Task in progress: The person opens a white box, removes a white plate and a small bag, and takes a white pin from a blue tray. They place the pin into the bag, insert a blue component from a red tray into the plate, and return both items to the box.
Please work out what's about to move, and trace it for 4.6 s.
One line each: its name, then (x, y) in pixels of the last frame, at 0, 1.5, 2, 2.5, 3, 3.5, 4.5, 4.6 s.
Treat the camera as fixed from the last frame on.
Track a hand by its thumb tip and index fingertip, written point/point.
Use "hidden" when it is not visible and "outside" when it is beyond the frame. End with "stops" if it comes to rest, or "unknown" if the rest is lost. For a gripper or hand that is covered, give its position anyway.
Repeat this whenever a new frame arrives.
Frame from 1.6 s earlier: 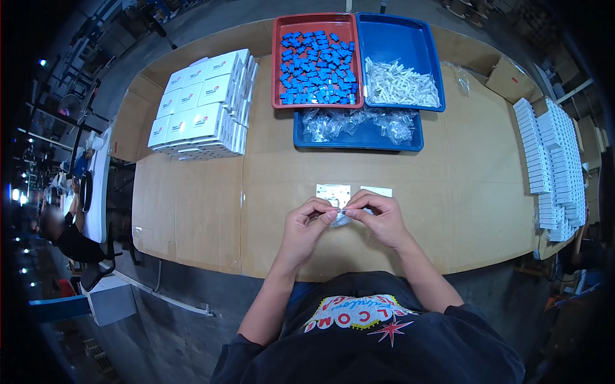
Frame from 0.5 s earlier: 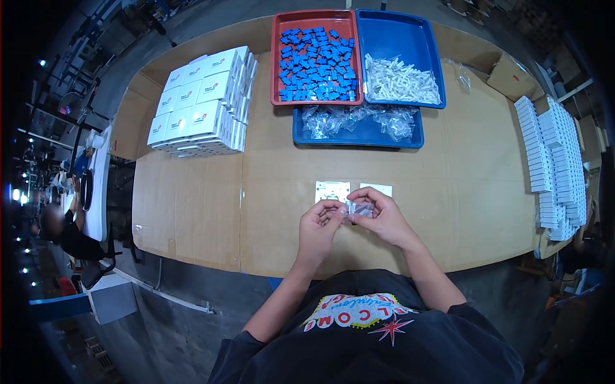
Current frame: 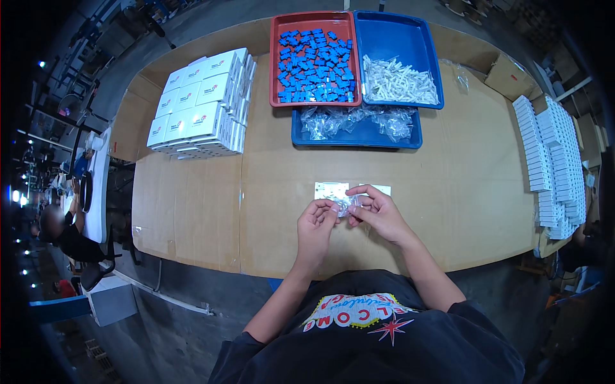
small clear plastic bag of parts: (346, 205) (335, 206) (337, 209) (341, 209) (338, 212) (336, 216) (334, 208) (335, 208)
left hand: (336, 209)/(335, 205) (328, 208)/(324, 194) (334, 213)/(333, 200) (335, 215)/(336, 211) (333, 214)/(334, 210) (330, 213)/(322, 195) (333, 218)/(332, 204) (332, 217)/(332, 203)

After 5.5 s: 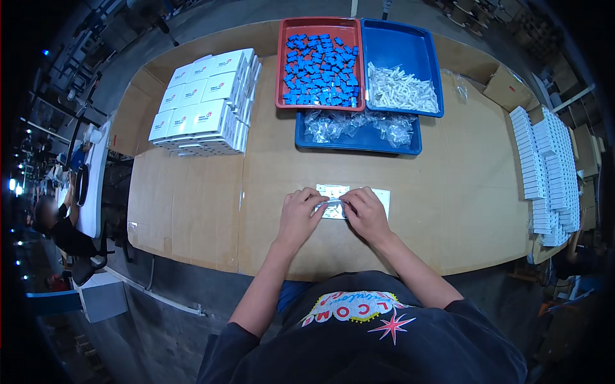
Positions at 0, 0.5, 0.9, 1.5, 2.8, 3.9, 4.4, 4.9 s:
small clear plastic bag of parts: (332, 204) (333, 206) (332, 206) (331, 210) (331, 228) stops
white plastic box base: (332, 199) (332, 201) (331, 201) (330, 203) (330, 227) stops
small blue connector component: hidden hidden hidden hidden hidden (310, 32) (361, 109) (370, 218)
left hand: (325, 207)/(326, 200) (325, 209)/(324, 205) (326, 209)/(324, 206) (327, 219)/(327, 210) (337, 221)/(319, 189) (338, 220)/(319, 190) (335, 221)/(317, 188) (342, 245)/(318, 210)
right hand: (348, 207)/(345, 200) (343, 214)/(344, 211) (342, 215)/(343, 212) (344, 215)/(341, 211) (330, 79)/(332, 78) (318, 42)/(320, 36) (367, 121)/(369, 115) (376, 220)/(369, 211)

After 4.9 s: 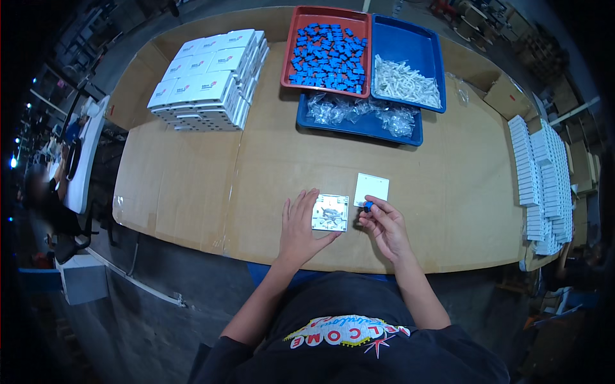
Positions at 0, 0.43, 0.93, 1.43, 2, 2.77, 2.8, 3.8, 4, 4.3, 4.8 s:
white plastic box base: (330, 212) (330, 212) (330, 212) (330, 212) (330, 212) (322, 211) (319, 212) (335, 221) (337, 222) stops
white square cover plate with logo: (372, 190) (372, 190) (372, 190) (372, 190) (372, 190) (373, 198) (373, 199) (373, 197) (364, 197) (350, 200) (339, 211)
small blue connector component: (368, 205) (329, 198) (321, 201) (319, 196) (320, 197) (317, 196) (316, 197) (350, 231) (353, 232) (356, 231) (358, 235)
left hand: (336, 232)/(314, 193) (336, 233)/(313, 190) (334, 234)/(315, 190) (333, 233)/(315, 190) (333, 233)/(315, 192) (331, 231)/(301, 195) (329, 230)/(298, 195) (309, 201)/(348, 208) (312, 201)/(351, 208) (315, 202)/(352, 206) (317, 204)/(351, 205)
right hand: (374, 208)/(367, 198) (331, 206)/(332, 190) (323, 207)/(323, 195) (322, 208)/(323, 198) (337, 209)/(335, 193) (387, 193)/(389, 195) (387, 192)/(388, 192) (385, 186)/(361, 171) (376, 190)/(351, 178) (358, 203)/(339, 192) (343, 216)/(332, 204)

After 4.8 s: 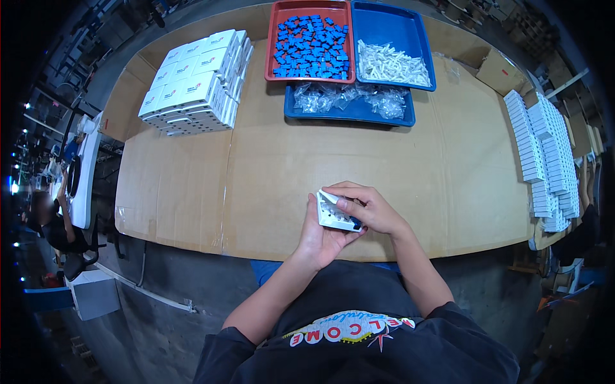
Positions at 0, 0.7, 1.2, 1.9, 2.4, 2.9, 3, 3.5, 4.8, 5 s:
white square cover plate with logo: (332, 199) (332, 203) (329, 203) (333, 201) (332, 202) (333, 201) (333, 201) (338, 215) (345, 230) (345, 233)
left hand: (310, 194)/(346, 193) (316, 197)/(348, 199) (316, 196)/(347, 199) (314, 197)/(346, 197) (317, 194)/(345, 195) (318, 193)/(345, 195) (318, 192)/(345, 195) (316, 195)/(343, 196) (339, 227)/(344, 210) (341, 232)/(347, 211)
right hand: (337, 204)/(325, 193) (336, 204)/(325, 202) (332, 204)/(323, 203) (338, 203)/(326, 196) (338, 202)/(327, 196) (338, 204)/(327, 196) (338, 205)/(327, 196) (335, 221)/(326, 200) (361, 209)/(352, 194) (360, 218)/(353, 205)

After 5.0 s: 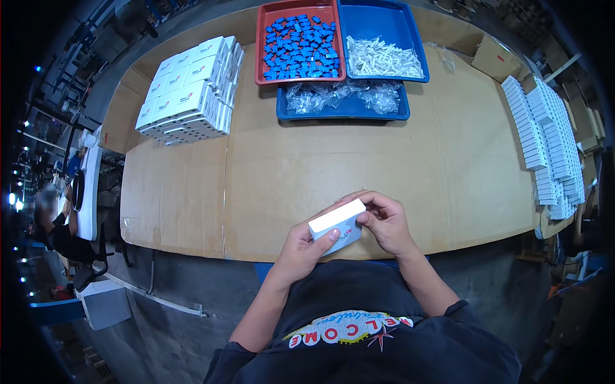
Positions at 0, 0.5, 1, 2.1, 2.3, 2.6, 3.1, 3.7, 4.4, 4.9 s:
white plastic box base: (337, 224) (328, 210) (347, 213) (340, 227) (339, 228) (340, 227) (338, 228) (340, 229) (335, 219) (336, 230)
white square cover plate with logo: (341, 232) (331, 214) (343, 224) (341, 235) (341, 235) (341, 235) (340, 235) (340, 236) (339, 227) hidden
left hand: (337, 231)/(342, 210) (319, 217)/(325, 193) (327, 226)/(316, 191) (332, 243)/(331, 219) (334, 242)/(331, 219) (333, 242)/(331, 217) (332, 241)/(331, 218) (335, 243)/(330, 222) (333, 228)/(327, 215) (309, 213)/(333, 216)
right hand: (356, 217)/(348, 204) (346, 213)/(343, 191) (348, 222)/(352, 192) (346, 243)/(345, 220) (347, 243)/(346, 219) (346, 241)/(346, 219) (345, 239)/(345, 219) (347, 240)/(344, 221) (346, 223)/(348, 205) (353, 237)/(342, 221)

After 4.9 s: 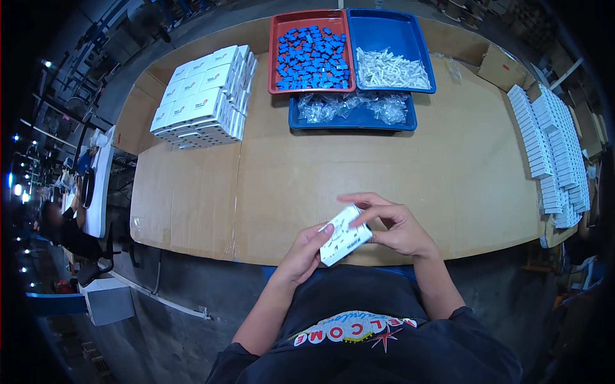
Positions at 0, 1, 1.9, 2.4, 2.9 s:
white plastic box base: (344, 235) (333, 212) (390, 187) (442, 164) (426, 159)
white square cover plate with logo: hidden hidden (384, 184) (442, 157) (423, 156)
left hand: (319, 219)/(342, 222) (327, 218)/(327, 210) (344, 229)/(341, 218) (335, 217)/(337, 210) (328, 215)/(332, 210)
right hand: (361, 242)/(350, 226) (345, 213)/(349, 196) (378, 216)/(403, 178) (469, 178)/(441, 152) (429, 167)/(448, 144)

